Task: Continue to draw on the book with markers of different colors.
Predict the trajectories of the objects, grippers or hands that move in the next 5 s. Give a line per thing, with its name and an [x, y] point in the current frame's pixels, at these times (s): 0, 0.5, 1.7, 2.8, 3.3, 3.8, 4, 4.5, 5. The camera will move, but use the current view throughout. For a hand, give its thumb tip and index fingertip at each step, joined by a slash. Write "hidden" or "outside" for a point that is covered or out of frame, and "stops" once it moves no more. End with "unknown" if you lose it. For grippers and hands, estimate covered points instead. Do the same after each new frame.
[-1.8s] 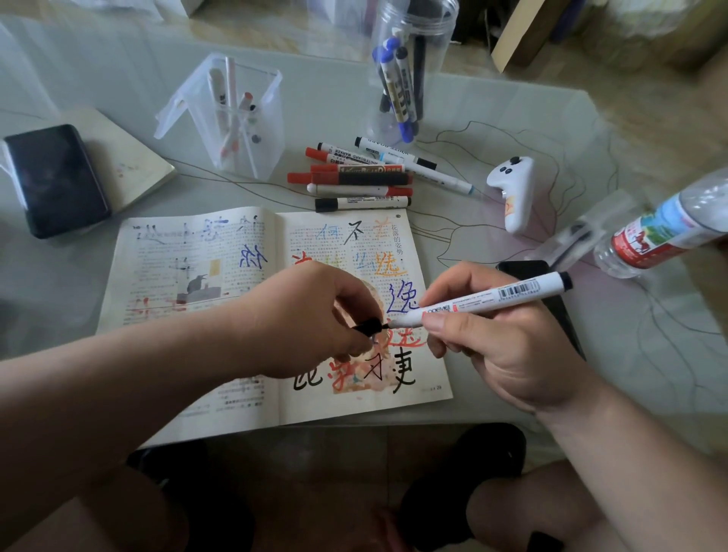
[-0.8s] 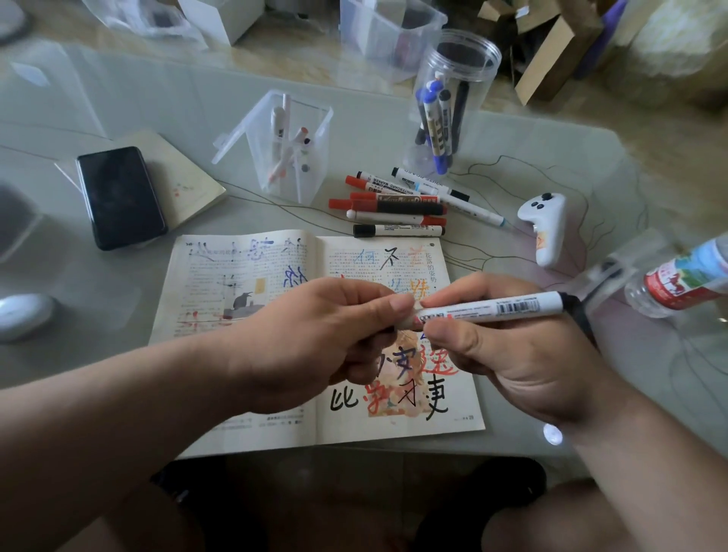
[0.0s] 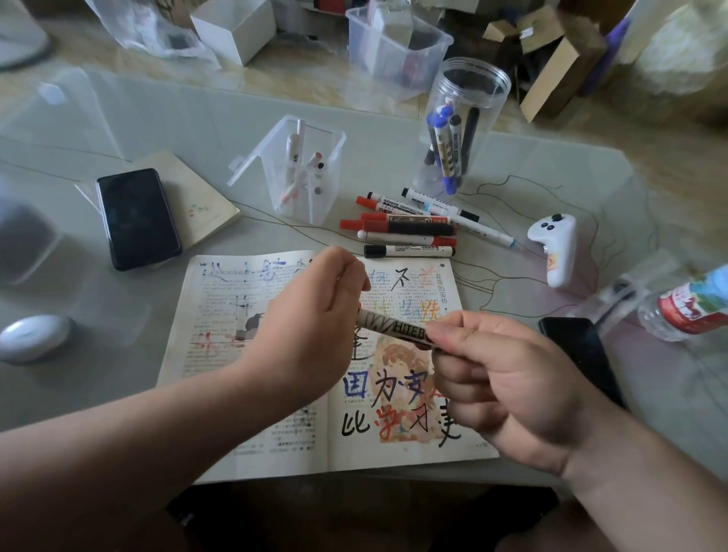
white marker with black end: [398, 329] [416, 296] hidden hidden hidden hidden hidden hidden hidden
open book: [328, 364] [328, 364] [328, 364] [328, 372] [327, 363] [375, 367] [405, 359] [376, 363] [380, 362]
left hand: [352, 265]/[360, 293] [385, 283]/[366, 291] [369, 306]/[349, 297] [461, 276]/[430, 318] [435, 297]/[416, 325] [382, 288]/[377, 307] [315, 287]/[298, 312] [267, 312]/[246, 279] [378, 402]/[384, 303]
right hand: [425, 335]/[448, 346] [438, 298]/[435, 289] [446, 262]/[462, 258] [463, 269]/[410, 284] [457, 301]/[408, 298] [479, 317]/[503, 353] [513, 320]/[537, 348] [388, 376]/[359, 316] [418, 297]/[408, 287]

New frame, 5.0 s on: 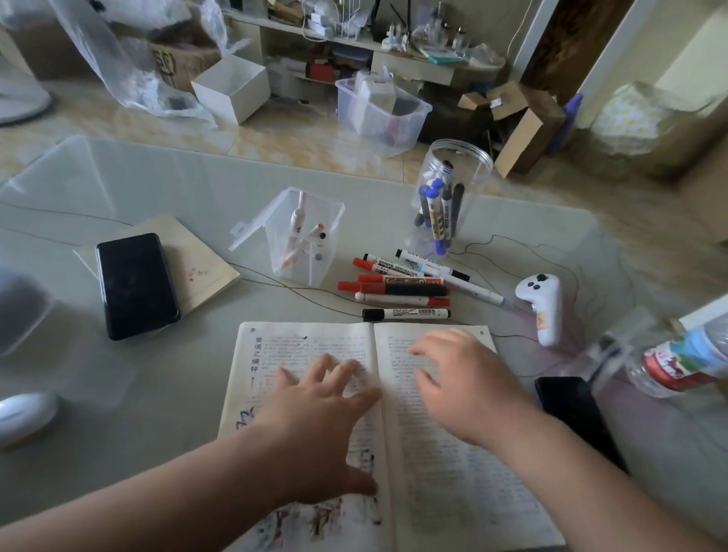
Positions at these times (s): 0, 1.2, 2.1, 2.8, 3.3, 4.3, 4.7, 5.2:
white marker with black end: [407, 314] [440, 355] [508, 330] [451, 336] [437, 346] [438, 352] [450, 342] [455, 342]
left hand: [385, 480]/[386, 370] [400, 375]/[422, 373] [425, 434]/[415, 337] [407, 456]/[388, 343] stops
right hand: [420, 365]/[409, 352] [438, 375]/[423, 358] [484, 330]/[491, 334] [426, 341]/[430, 344] [412, 351]/[418, 355] [409, 359]/[417, 362] [425, 349]/[430, 354] [431, 351]/[439, 356]

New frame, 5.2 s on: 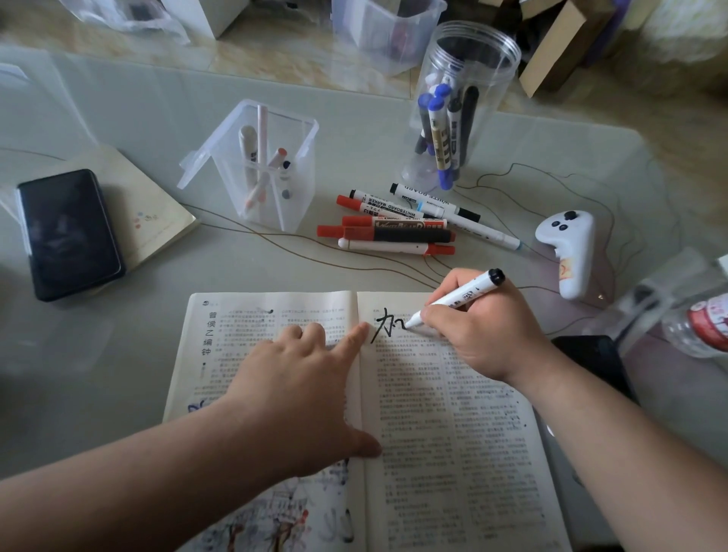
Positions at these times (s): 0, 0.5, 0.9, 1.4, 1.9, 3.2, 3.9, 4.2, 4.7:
white marker with black end: [455, 299] [455, 299] [490, 299] [483, 325] [471, 318] [434, 322] [449, 294] [545, 83] hidden
black marker cap: hidden hidden [350, 340] [371, 364] hidden hidden [397, 328] [475, 122] hidden
left hand: [394, 438]/[371, 302] [397, 438]/[372, 300] [371, 379]/[385, 240] [396, 398]/[425, 322] [404, 356]/[392, 358] [389, 313]/[353, 345] [409, 353]/[379, 309] [381, 350]/[373, 301] [369, 376]/[374, 325]
right hand: [426, 309]/[435, 315] [420, 309]/[432, 315] [448, 312]/[445, 318] [431, 342]/[435, 338] [468, 325]/[437, 303] [428, 338]/[439, 320] [492, 266]/[476, 276] [589, 44]/[585, 59] [539, 25]/[555, 10]

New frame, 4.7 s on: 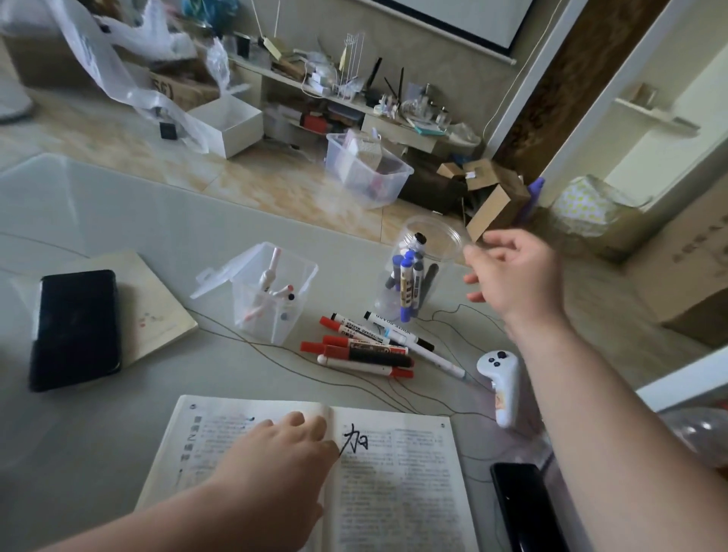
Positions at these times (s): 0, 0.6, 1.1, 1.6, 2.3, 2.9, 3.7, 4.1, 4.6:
black marker with red end: [373, 357] [374, 358] [397, 358] [435, 501] [431, 483] [443, 442] [432, 454] [434, 452] [428, 458]
red marker cap: [336, 352] [337, 352] [360, 350] hidden hidden hidden hidden hidden hidden
left hand: [336, 494]/[343, 442] [336, 493]/[335, 456] [355, 477]/[349, 441] [403, 508]/[399, 515] [419, 502]/[409, 491] outside/[375, 472] outside/[368, 457] stops
right hand: [469, 245]/[479, 238] [392, 368]/[410, 363] [434, 363]/[438, 367] [461, 482]/[465, 477] [419, 482]/[409, 485] [421, 440]/[414, 429] [396, 453]/[406, 455] [399, 449]/[413, 455] [394, 457]/[405, 462]

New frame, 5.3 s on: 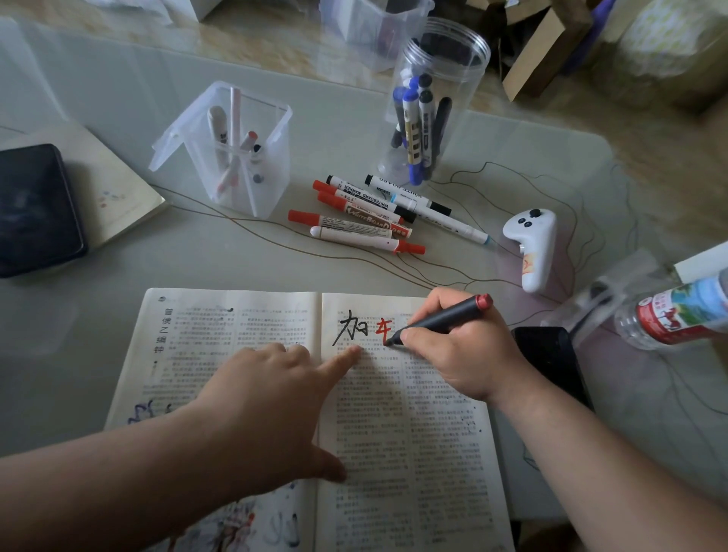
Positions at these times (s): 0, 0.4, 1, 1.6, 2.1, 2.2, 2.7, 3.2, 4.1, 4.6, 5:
black marker with red end: [439, 320] [432, 320] [452, 309] [454, 310] [448, 319] [446, 318] [467, 298] [443, 320] [422, 298] [380, 329] [403, 295]
left hand: [362, 469]/[371, 325] [362, 468]/[369, 324] [363, 471]/[370, 325] [365, 471]/[371, 325] [365, 471]/[372, 325] [365, 471]/[372, 324] [382, 408]/[366, 267] [375, 403]/[387, 277] [374, 301]/[341, 338] [332, 246]/[333, 314] [362, 221]/[347, 274]
right hand: [402, 330]/[415, 333] [396, 327]/[410, 330] [416, 310]/[431, 317] [415, 317]/[430, 322] [410, 327]/[426, 330] [408, 329]/[424, 332] [426, 310]/[431, 308] [410, 330]/[396, 321] [447, 300]/[441, 281] [393, 334]/[405, 344] [416, 292]/[427, 295]

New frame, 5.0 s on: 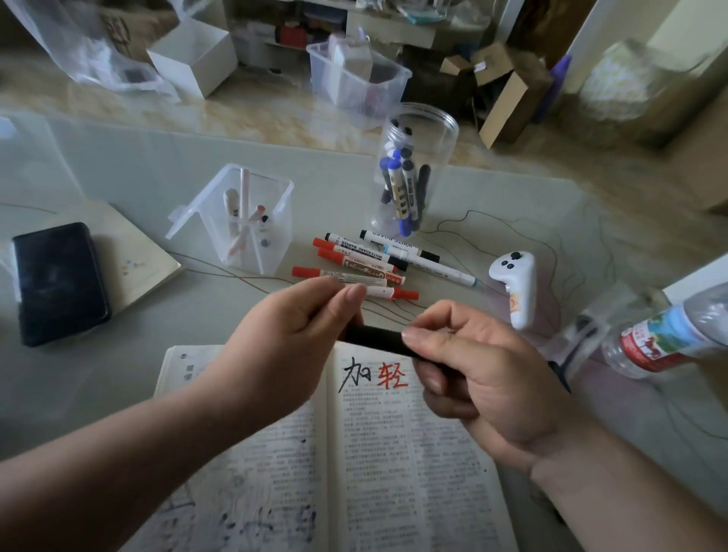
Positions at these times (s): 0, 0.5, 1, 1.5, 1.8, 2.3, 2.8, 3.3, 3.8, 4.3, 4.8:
black marker with red end: [398, 343] [456, 116] hidden hidden hidden hidden hidden hidden hidden hidden hidden
white and red retractable marker: [381, 291] [381, 291] [381, 291] [358, 293] [382, 335] [444, 382] [513, 359] [478, 315] [473, 346] [464, 349] [464, 355]
left hand: [359, 282]/[349, 325] [317, 224]/[285, 281] [332, 265]/[285, 306] [334, 447]/[334, 405] [372, 369]/[365, 325] [441, 435]/[365, 452] [405, 443]/[388, 412] [347, 511]/[380, 376] stops
right hand: [409, 339]/[418, 341] [461, 107]/[466, 101] [401, 266]/[400, 260] [402, 302]/[391, 298] [439, 316]/[433, 325] [505, 295]/[459, 349] [528, 267]/[530, 309] [488, 284]/[468, 307] [437, 352]/[440, 353] [424, 354]/[442, 359] [423, 365]/[442, 368]

